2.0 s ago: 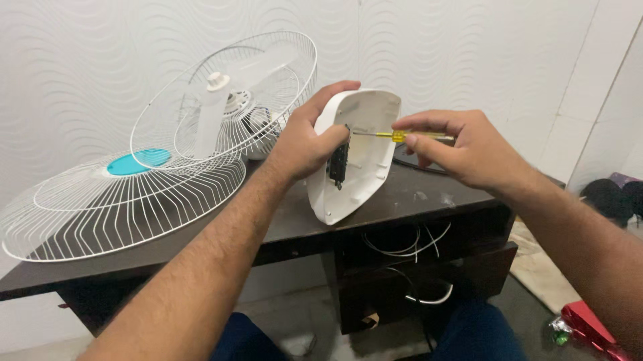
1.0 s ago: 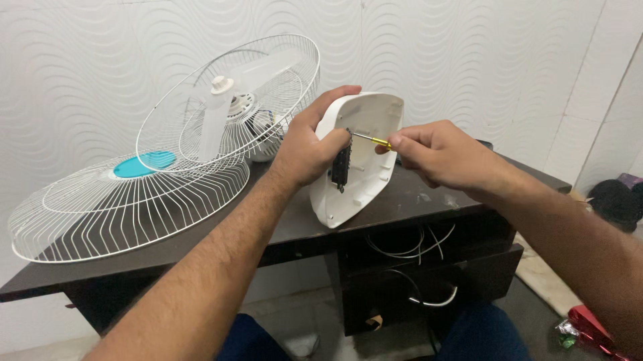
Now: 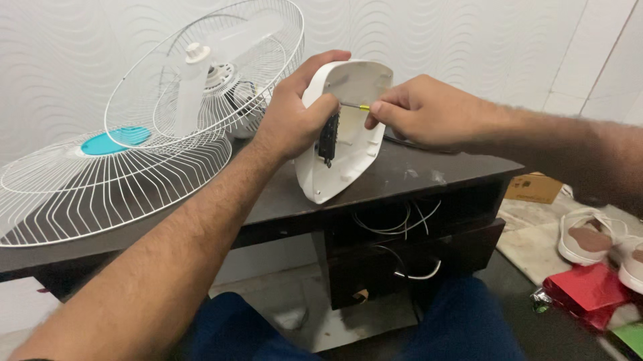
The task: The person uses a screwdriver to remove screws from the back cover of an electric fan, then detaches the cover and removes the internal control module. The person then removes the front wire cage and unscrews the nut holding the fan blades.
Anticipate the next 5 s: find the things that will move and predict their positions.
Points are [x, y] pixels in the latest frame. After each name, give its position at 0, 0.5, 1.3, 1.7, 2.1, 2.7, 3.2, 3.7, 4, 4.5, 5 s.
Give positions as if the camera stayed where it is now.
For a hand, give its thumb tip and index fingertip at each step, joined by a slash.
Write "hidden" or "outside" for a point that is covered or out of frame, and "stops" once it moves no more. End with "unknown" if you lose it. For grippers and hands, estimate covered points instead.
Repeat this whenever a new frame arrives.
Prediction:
yellow-handled screwdriver: [366, 107] [368, 110] [367, 109] [367, 108] [372, 107] [371, 105] [374, 108] [376, 106] [384, 103] [385, 104] [389, 106]
right hand: [375, 110]/[376, 127] [368, 117]/[392, 134] [369, 103]/[385, 129] [370, 122]/[402, 122] [379, 100]/[391, 132] [376, 104]/[393, 130] [380, 103]/[401, 138] [380, 104]/[396, 125] [379, 110]/[398, 106] stops

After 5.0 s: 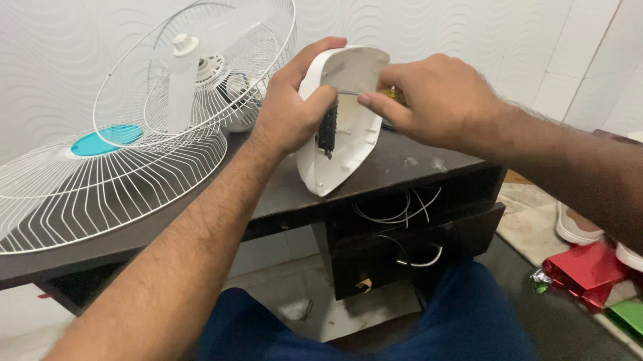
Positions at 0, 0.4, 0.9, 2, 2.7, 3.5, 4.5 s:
yellow-handled screwdriver: [382, 95] [372, 97] [368, 85] [354, 90] [354, 91] [351, 88] [346, 85]
right hand: [368, 99]/[389, 95] [366, 108]/[387, 94] [347, 96]/[356, 105] [337, 91]/[339, 103] [337, 92]/[340, 101] [335, 93]/[341, 102] [334, 90]/[339, 110]

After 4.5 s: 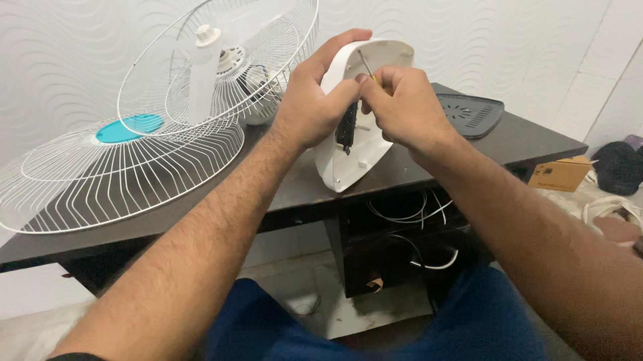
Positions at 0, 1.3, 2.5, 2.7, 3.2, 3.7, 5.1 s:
yellow-handled screwdriver: [372, 75] [379, 80] [469, 96] [461, 90] [381, 157] [377, 158] [381, 164]
left hand: [355, 86]/[368, 35] [351, 91]/[366, 34] [349, 92]/[365, 30] [350, 96]/[362, 34] [350, 165]/[329, 91] [344, 166]/[329, 93] [343, 161]/[327, 91]
right hand: [359, 79]/[363, 101] [357, 89]/[360, 91] [452, 102]/[459, 109] [453, 100]/[442, 107] [386, 164]/[384, 174] [384, 162]/[377, 165] [383, 152]/[397, 180]

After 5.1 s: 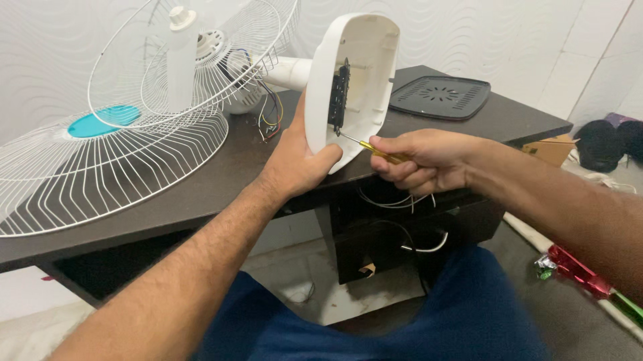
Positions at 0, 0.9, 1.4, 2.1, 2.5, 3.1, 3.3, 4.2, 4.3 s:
yellow-handled screwdriver: [373, 149] [379, 140] [388, 142] [380, 141] [394, 130] [361, 121] [361, 121] [355, 129] [356, 129]
right hand: [375, 138]/[390, 166] [373, 144]/[380, 147] [370, 143]/[381, 148] [364, 145]/[382, 154] [368, 143]/[381, 146] [340, 133]/[347, 139] [341, 133]/[347, 139] [341, 138]/[347, 131] [341, 137]/[347, 131]

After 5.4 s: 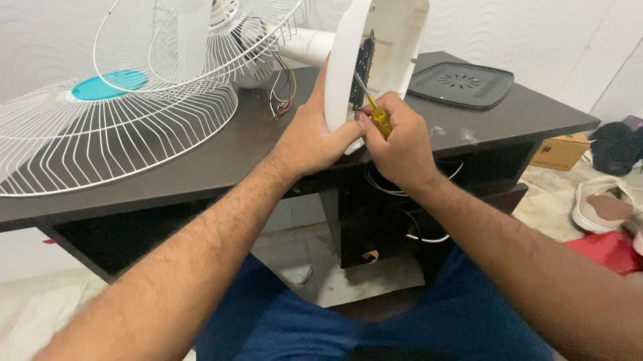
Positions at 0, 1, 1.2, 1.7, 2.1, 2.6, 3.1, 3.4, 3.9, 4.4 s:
yellow-handled screwdriver: [377, 111] [377, 105] [375, 106] [373, 109] [372, 108] [364, 115] [468, 74] [483, 50] [398, 68] [387, 68]
white table fan with plastic base: [374, 63] [364, 74] [366, 67] [372, 58] stops
right hand: [360, 117]/[369, 114] [359, 113]/[368, 113] [358, 113]/[368, 110] [359, 114]/[369, 112] [359, 113]/[369, 111] [355, 123]/[367, 113] [459, 88]/[470, 84] [466, 65]/[471, 75] [372, 82]/[381, 83] [359, 86]/[378, 80]

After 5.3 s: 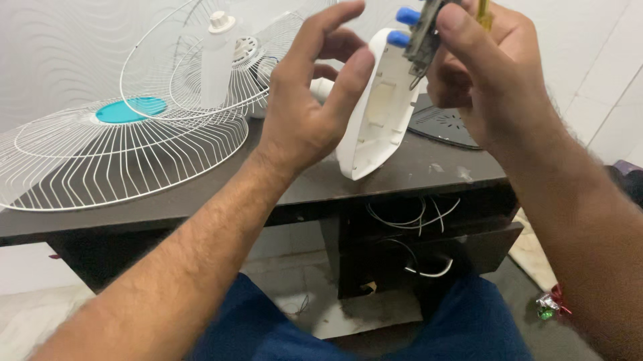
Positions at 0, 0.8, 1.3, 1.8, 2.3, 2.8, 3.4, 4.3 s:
yellow-handled screwdriver: [484, 12] [473, 91] [427, 124] [432, 122] [473, 134] [472, 141] [472, 142] [468, 139]
white table fan with plastic base: [380, 103] [380, 103] [380, 103] [391, 105] [392, 104] [404, 87] [412, 61] [418, 61]
black switch module with blue buttons: [422, 35] [308, 154] [325, 136] [323, 138] [320, 140] stops
left hand: [366, 75]/[353, 15] [308, 144]/[297, 154] [323, 127]/[302, 122] [366, 127]/[351, 91] [388, 145]/[368, 106] [409, 117]/[389, 92] [427, 91]/[391, 69] [446, 90]/[409, 65]
right hand: [447, 31]/[440, 63] [453, 90]/[433, 112] [414, 124]/[403, 143] [416, 126]/[407, 142] [468, 142]/[477, 139] [468, 148]/[477, 143] stops

